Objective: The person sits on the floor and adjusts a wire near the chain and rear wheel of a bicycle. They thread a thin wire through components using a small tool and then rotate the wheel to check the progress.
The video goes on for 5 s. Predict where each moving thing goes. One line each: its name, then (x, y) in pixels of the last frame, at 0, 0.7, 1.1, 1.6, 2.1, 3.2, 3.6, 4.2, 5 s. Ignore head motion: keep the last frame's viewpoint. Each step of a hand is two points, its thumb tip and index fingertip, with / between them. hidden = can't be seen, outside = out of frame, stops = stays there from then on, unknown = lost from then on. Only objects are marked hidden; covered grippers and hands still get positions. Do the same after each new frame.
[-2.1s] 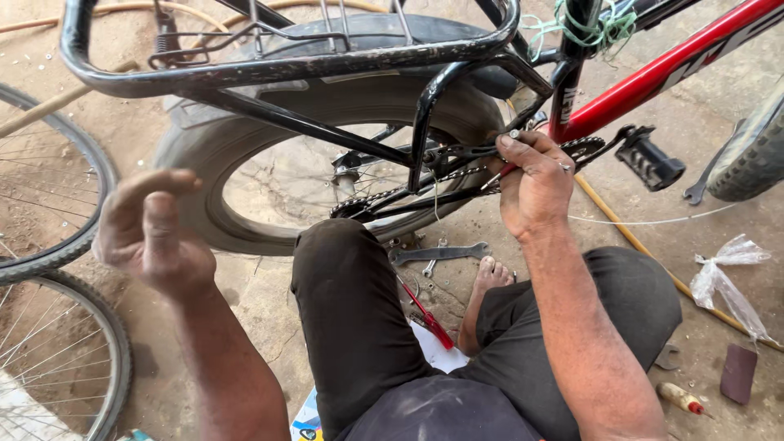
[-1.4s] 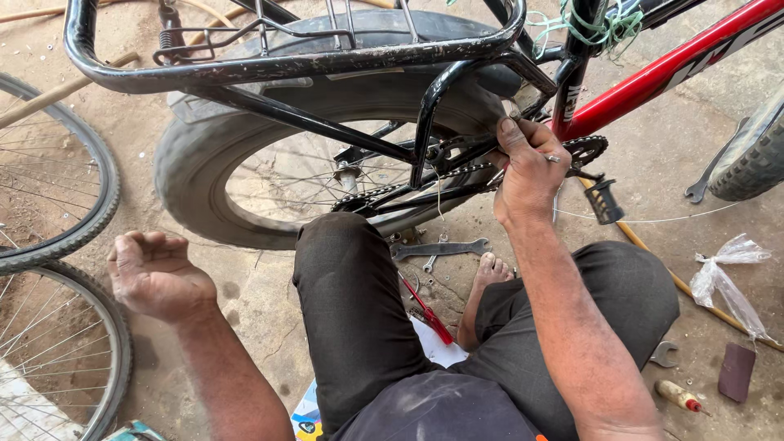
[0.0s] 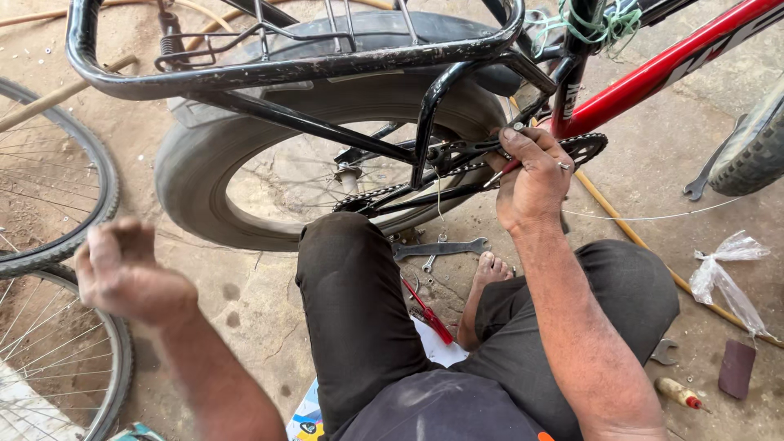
red three-way hex wrench: (517, 163) (514, 165) (513, 164) (511, 164) (505, 171) (450, 195) (446, 194) (446, 192) (438, 193)
left hand: (97, 234)/(110, 232) (108, 263)/(133, 255) (190, 234)/(200, 232) (388, 150)/(404, 149) (422, 137)/(440, 142) (423, 138)/(442, 139) (422, 140)/(439, 138) (418, 130)/(437, 141) (418, 129)/(439, 142)
right hand: (512, 134)/(514, 134) (512, 131)/(511, 132) (510, 126)/(509, 128) (502, 130)/(501, 128) (500, 130)/(496, 135) (449, 191)/(451, 168) (450, 186)/(443, 170) (441, 186)/(442, 171) (441, 197)/(437, 180)

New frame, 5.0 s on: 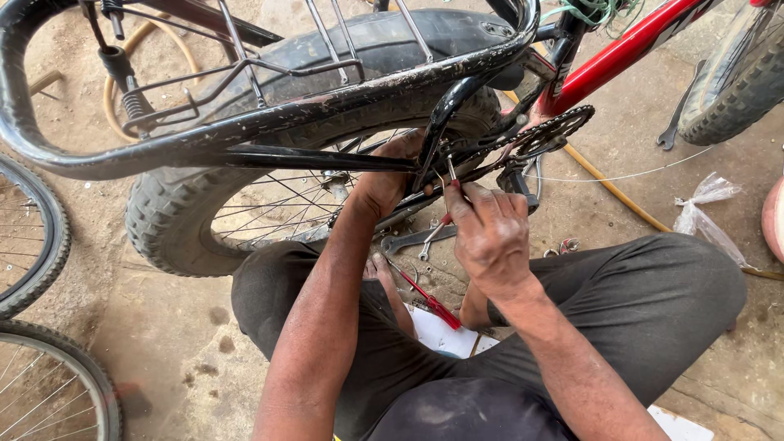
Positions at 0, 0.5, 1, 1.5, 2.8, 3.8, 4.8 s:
red three-way hex wrench: (456, 202) (457, 202) (457, 203) (466, 196) (519, 203) (525, 171) (543, 174)
thin brake wire: (442, 190) (442, 190) (442, 190) (442, 190) hidden (448, 206) (450, 209)
left hand: (418, 131)/(442, 142) (419, 131)/(441, 144) (420, 132)/(442, 144) (420, 134)/(442, 142) (420, 150)/(433, 147) (192, 287)/(201, 269) (98, 335)/(106, 325)
right hand: (458, 205)/(453, 188) (462, 208)/(456, 187) (465, 205)/(456, 186) (467, 205)/(454, 196) (528, 166)/(515, 165) (515, 127)/(508, 142) (530, 129)/(525, 149)

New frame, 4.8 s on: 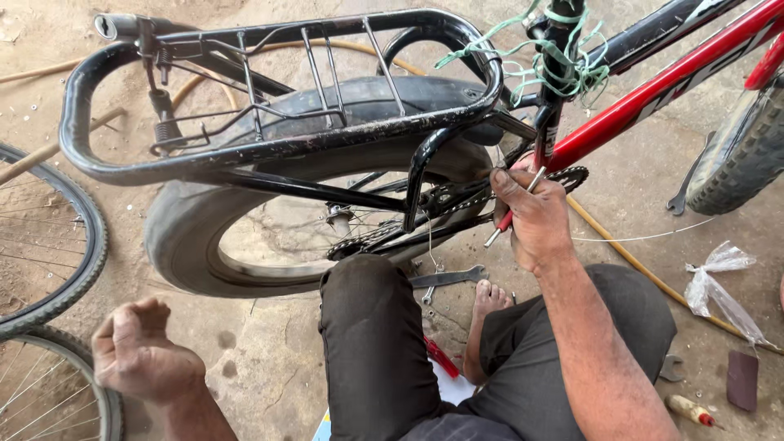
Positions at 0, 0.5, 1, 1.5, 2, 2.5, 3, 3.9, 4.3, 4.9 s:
red three-way hex wrench: (510, 214) (510, 215) (511, 215) (510, 215) (506, 210) (504, 220) (497, 208) (506, 256) (461, 239) (448, 232)
left hand: (120, 315)/(127, 307) (166, 331)/(189, 323) (223, 297)/(241, 281) (150, 275)/(162, 240) (241, 298)/(248, 285) (171, 308)/(181, 298) (183, 292)/(192, 285) (414, 173)/(432, 180) (422, 185)/(432, 188) (417, 178)/(434, 184)
right hand: (498, 175)/(496, 191) (496, 176)/(494, 188) (500, 179)/(490, 183) (497, 178)/(491, 185) (496, 172)/(491, 185) (495, 181)/(485, 187) (490, 172)/(483, 177) (527, 230)/(500, 238) (463, 238)/(461, 222) (447, 229)/(447, 213)

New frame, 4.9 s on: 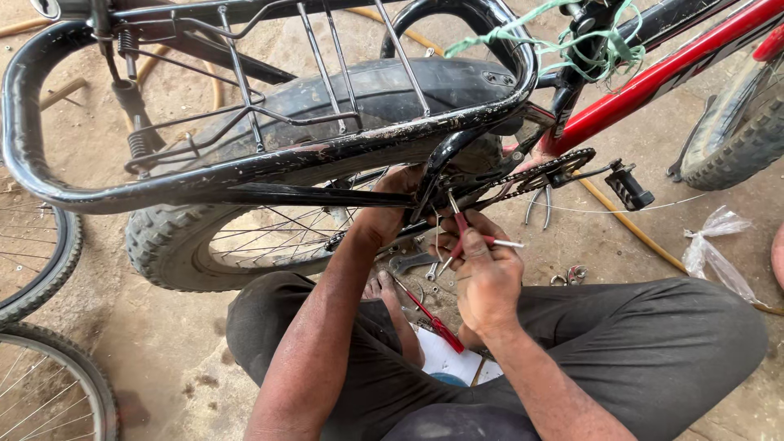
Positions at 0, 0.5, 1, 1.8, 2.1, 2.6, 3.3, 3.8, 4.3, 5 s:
red three-way hex wrench: (468, 238) (467, 236) (462, 235) (477, 238) (464, 242) (464, 234) (480, 245) (454, 239) (474, 238) (427, 321)
left hand: (429, 175)/(446, 180) (435, 174)/(446, 189) (433, 182)/(438, 196) (420, 161)/(436, 182) (425, 168)/(439, 175) (432, 188)/(436, 169) (438, 199)/(434, 178) (428, 174)/(434, 183) (426, 187)/(432, 176) (429, 186)/(440, 192)
right hand: (468, 235)/(465, 215) (464, 237)/(463, 217) (486, 235)/(458, 237) (466, 241)/(474, 226) (457, 242)/(469, 225) (450, 228)/(457, 206) (464, 238)/(465, 212) (449, 220)/(452, 203) (460, 215)/(456, 202) (440, 281)/(436, 269)

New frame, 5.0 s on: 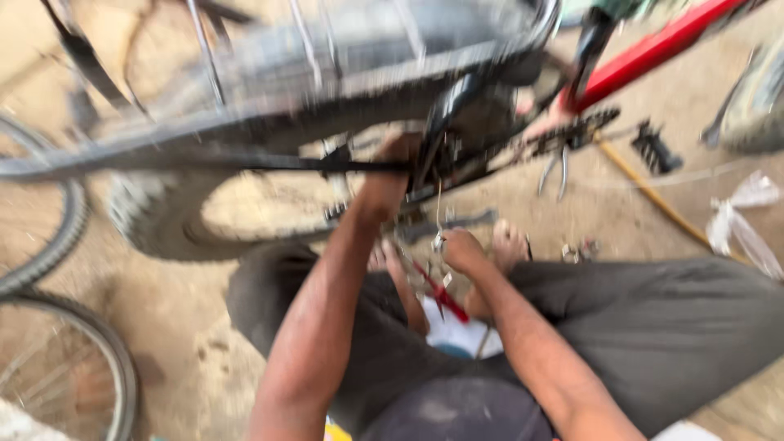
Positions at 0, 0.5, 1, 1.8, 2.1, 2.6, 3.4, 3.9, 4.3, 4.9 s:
small silver spanner: (438, 242) (438, 242) (451, 228) (440, 181) (441, 174) (454, 175) (442, 181) (440, 173) (456, 176) (451, 327)
large flat dark spanner: (443, 224) (447, 206) stops
thin brake wire: (440, 202) (440, 202) (440, 202) (440, 202) (440, 202) (440, 202) (440, 202) (440, 202) (440, 202) (439, 221)
left hand: (427, 154)/(439, 161) (421, 159)/(438, 167) (421, 153)/(443, 144) (413, 135)/(437, 163) (410, 134)/(440, 160) (412, 138)/(439, 161) (426, 154)/(443, 154) (419, 158)/(431, 151) (424, 148)/(443, 160) (407, 167)/(416, 167)
right hand: (444, 256)/(440, 243) (454, 228)/(460, 208) (456, 244)/(462, 233) (478, 175)/(479, 161) (473, 172)/(482, 160) (466, 175)/(468, 189) (467, 174)/(481, 165) (466, 169)/(478, 164) (466, 174)/(477, 177) (508, 170)/(511, 151)

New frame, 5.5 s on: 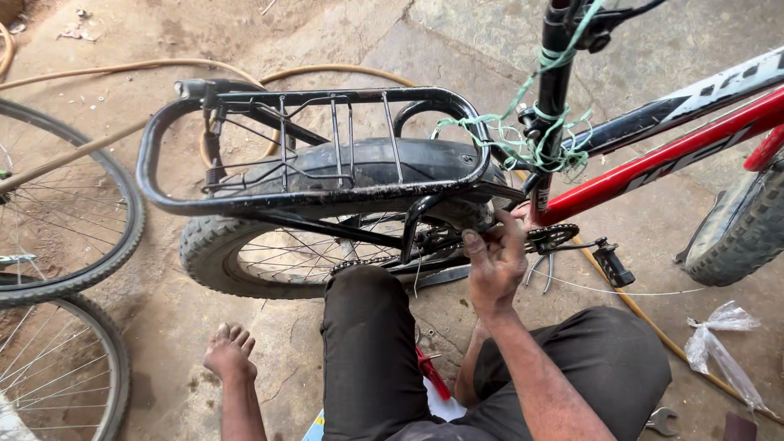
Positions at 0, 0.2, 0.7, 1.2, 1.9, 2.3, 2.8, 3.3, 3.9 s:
fat rear bicycle wheel: (337, 223) (334, 225) (325, 226) (319, 234) (326, 226) (325, 233) (332, 236) stops
thin brake wire: (416, 276) (413, 277) (404, 284) (405, 290) (403, 292) (405, 291) (407, 294) (408, 296) hidden
left hand: (221, 321)/(223, 321) (217, 303)/(212, 305) (176, 276)/(180, 259) (122, 299)/(139, 288) (133, 275)/(161, 253) (149, 232)/(122, 207) (200, 234)/(164, 200) (205, 219)/(171, 207) (387, 300)/(419, 266)
right hand: (471, 236)/(493, 215) (466, 232)/(482, 216) (468, 241)/(475, 226) stops

